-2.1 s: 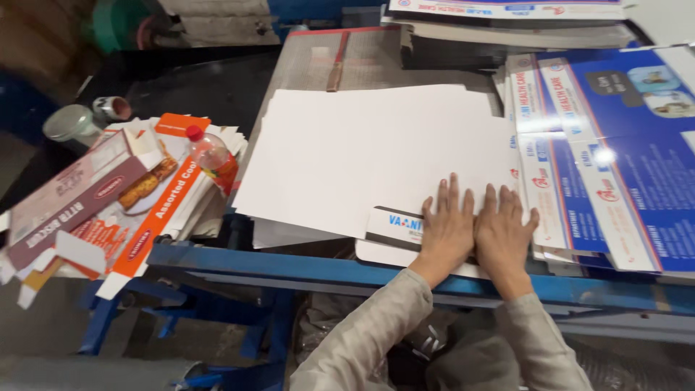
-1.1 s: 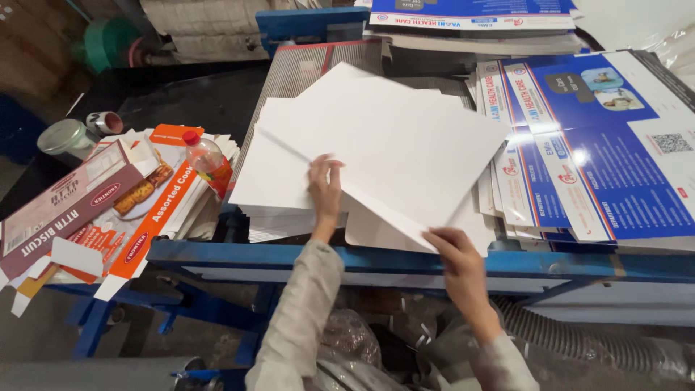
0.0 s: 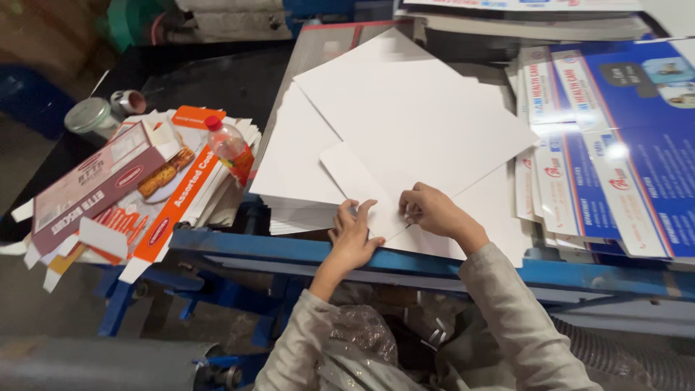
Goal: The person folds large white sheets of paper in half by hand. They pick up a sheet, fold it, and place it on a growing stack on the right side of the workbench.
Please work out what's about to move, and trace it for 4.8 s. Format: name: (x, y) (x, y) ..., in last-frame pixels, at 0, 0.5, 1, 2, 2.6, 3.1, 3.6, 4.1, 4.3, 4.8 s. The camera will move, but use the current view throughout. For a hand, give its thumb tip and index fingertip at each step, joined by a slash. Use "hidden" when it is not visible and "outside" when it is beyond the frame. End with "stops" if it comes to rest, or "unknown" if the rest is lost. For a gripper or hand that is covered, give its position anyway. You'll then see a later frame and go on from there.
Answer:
white folder sheet with printed flap: (407, 136) (388, 125) (392, 127) (394, 122) (398, 126) (395, 134) (374, 140) (368, 131) (369, 123) (366, 134)
left hand: (386, 241)/(373, 200) (389, 232)/(391, 206) (386, 220)/(390, 211) (386, 222)/(389, 214) (389, 222)/(393, 211) (417, 228)/(418, 224) (396, 195)/(383, 174) (387, 174)/(394, 157) (388, 174)/(396, 149) (381, 181)/(385, 159)
right hand: (409, 218)/(405, 212) (403, 207)/(406, 207) (394, 217)/(392, 210) (392, 220)/(387, 214) (448, 234)/(456, 221) (462, 257)/(465, 247) (464, 225)/(467, 223) (470, 200)/(474, 199) (345, 187)/(353, 159) (451, 172)/(477, 141)

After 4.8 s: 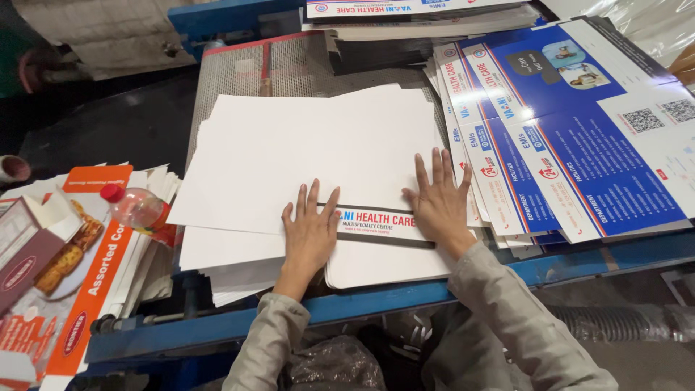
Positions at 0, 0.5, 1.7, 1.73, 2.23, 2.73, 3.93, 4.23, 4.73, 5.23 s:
white folder sheet with printed flap: (313, 168) (318, 161) (351, 185) (352, 187) (374, 229) (365, 226) hidden hidden hidden hidden
white folder sheet with printed flap: hidden hidden hidden hidden (405, 236) (405, 236) (405, 236) (375, 262) (338, 256) (325, 213)
left hand: (338, 212)/(337, 189) (369, 189)/(358, 167) (386, 284)/(388, 245) (393, 299)/(398, 259) (345, 275)/(353, 271) (358, 264)/(359, 250) (349, 280)/(332, 248) (382, 301)/(360, 230) (371, 275)/(359, 227) (359, 197)/(339, 192)
right hand: (405, 189)/(423, 154) (423, 189)/(422, 159) (408, 296)/(410, 264) (409, 296)/(411, 266) (455, 325)/(459, 313) (567, 329)/(541, 317) (625, 153)/(687, 111) (454, 284)/(423, 221) (451, 248)/(432, 223) (433, 193)/(441, 196)

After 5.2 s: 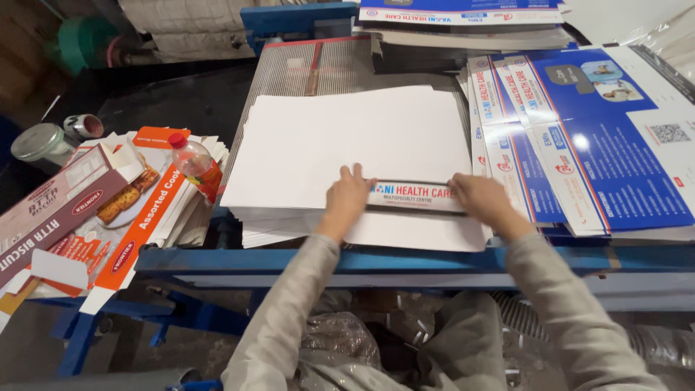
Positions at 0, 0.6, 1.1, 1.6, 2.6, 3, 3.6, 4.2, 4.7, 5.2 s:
white folder sheet with printed flap: (347, 154) (342, 143) (372, 143) (359, 153) (349, 153) (334, 136) (336, 123) (332, 128) (327, 121) (336, 112)
left hand: (377, 181)/(359, 175) (374, 169)/(357, 153) (361, 171)/(344, 155) (419, 180)/(404, 158) (327, 221)/(331, 189) (342, 231)/(337, 211) (343, 223)/(333, 209) (339, 231)/(333, 212) (349, 230)/(348, 215) (341, 223)/(333, 222)
right hand: (449, 186)/(456, 191) (449, 201)/(446, 175) (417, 189)/(417, 154) (442, 193)/(455, 168) (375, 232)/(365, 225) (345, 220)/(349, 216) (352, 209)/(356, 204) (360, 212)/(355, 211) (357, 223)/(359, 217) (361, 215)/(361, 213)

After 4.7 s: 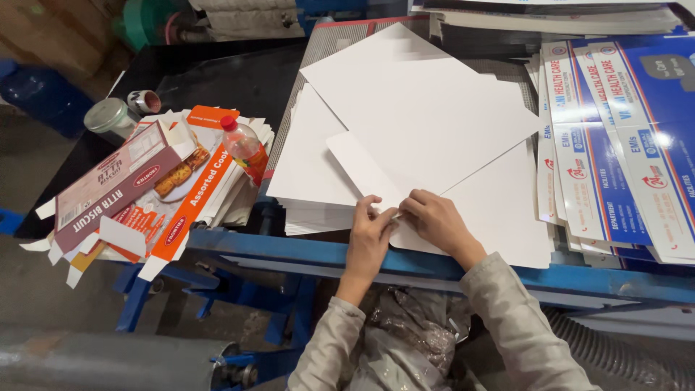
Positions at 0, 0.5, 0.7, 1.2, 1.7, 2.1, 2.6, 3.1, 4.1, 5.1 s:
white folder sheet with printed flap: (413, 117) (409, 114) (406, 115) (417, 113) (407, 109) (407, 110) (412, 106) (410, 110) (402, 124) (389, 139)
left hand: (394, 225)/(395, 209) (386, 217)/(379, 215) (381, 217)/(373, 201) (406, 209)/(411, 198) (408, 206)/(413, 201) (410, 205)/(414, 202) (408, 206)/(415, 199) (410, 205)/(413, 201) (423, 214)/(423, 208) (408, 180)/(408, 159)
right hand: (403, 218)/(406, 212) (408, 210)/(409, 207) (403, 211)/(408, 206) (418, 202)/(420, 194) (419, 201)/(411, 191) (418, 201)/(413, 193) (419, 200)/(418, 195) (418, 202)/(416, 193) (452, 227)/(457, 219) (500, 208)/(505, 217)

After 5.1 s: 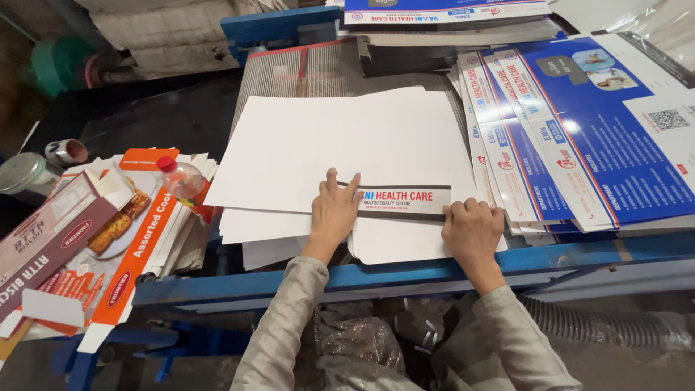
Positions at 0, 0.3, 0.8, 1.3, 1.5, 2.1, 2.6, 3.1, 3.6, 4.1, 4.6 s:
white folder sheet with printed flap: (337, 157) (333, 156) (332, 155) (362, 169) (369, 169) (376, 167) (362, 166) (369, 158) (370, 153) (371, 154) (376, 160)
left hand: (361, 194)/(358, 174) (359, 195)/(357, 173) (355, 197)/(356, 175) (386, 221)/(377, 192) (423, 245)/(421, 212) (437, 225)/(424, 196) (393, 182)/(386, 167) (418, 238)/(410, 229) (411, 237)/(408, 227) (413, 242)/(407, 237) (414, 245)/(416, 238)
right hand: (449, 208)/(455, 216) (416, 214)/(409, 187) (395, 182)/(420, 146) (413, 255)/(423, 229) (423, 271)/(431, 240) (421, 285)/(419, 264) (419, 259)/(417, 253) (416, 218)/(419, 230) (421, 223)/(421, 223) (419, 232)/(422, 237) (415, 233)/(425, 237)

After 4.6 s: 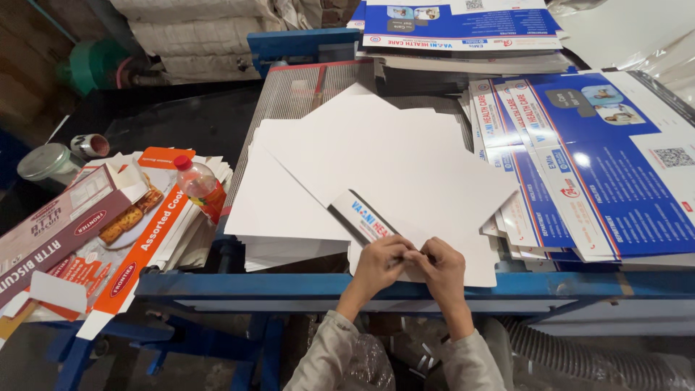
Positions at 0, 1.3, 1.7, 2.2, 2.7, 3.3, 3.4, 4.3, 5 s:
white folder sheet with printed flap: hidden (362, 186) (360, 185) (353, 176) (350, 184) (349, 186) (356, 181) (427, 190) (414, 189)
left hand: (411, 262)/(413, 254) (385, 229)/(369, 218) (413, 297)/(405, 236) (371, 212)/(355, 211) (447, 220)/(445, 195) (368, 203)/(359, 180) (368, 201)/(357, 184) (352, 189)/(348, 188) (352, 296)/(358, 284)

